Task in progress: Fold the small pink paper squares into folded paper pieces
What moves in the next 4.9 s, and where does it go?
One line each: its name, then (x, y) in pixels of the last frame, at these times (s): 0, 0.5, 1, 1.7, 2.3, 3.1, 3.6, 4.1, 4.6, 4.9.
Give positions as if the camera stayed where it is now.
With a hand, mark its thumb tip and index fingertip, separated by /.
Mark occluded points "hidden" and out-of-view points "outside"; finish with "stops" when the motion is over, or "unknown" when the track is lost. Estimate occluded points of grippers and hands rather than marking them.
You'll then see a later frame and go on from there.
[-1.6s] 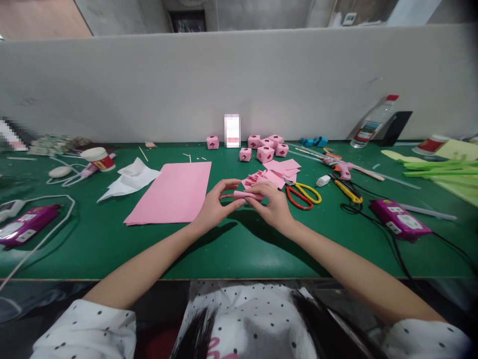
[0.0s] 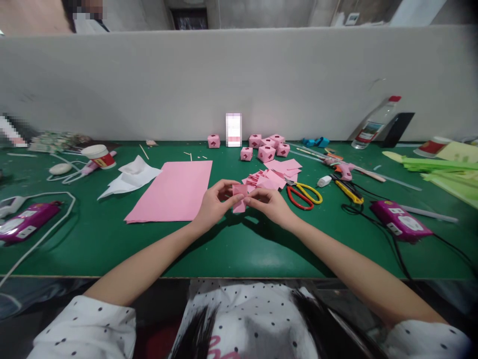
left hand: (243, 196)/(239, 187) (245, 199)/(242, 195) (246, 200)/(243, 194) (243, 196)/(243, 195) (242, 195)/(241, 196) (241, 194)/(239, 195) (245, 197)/(239, 201) (244, 198)/(236, 205) stops
right hand: (243, 201)/(244, 203) (245, 197)/(248, 198) (246, 196)/(248, 198) (245, 196)/(246, 199) (243, 201)/(247, 204) (241, 207)/(242, 210) (240, 206)/(245, 209) (239, 209)/(242, 208) (239, 208)/(244, 208) (238, 210)/(240, 212)

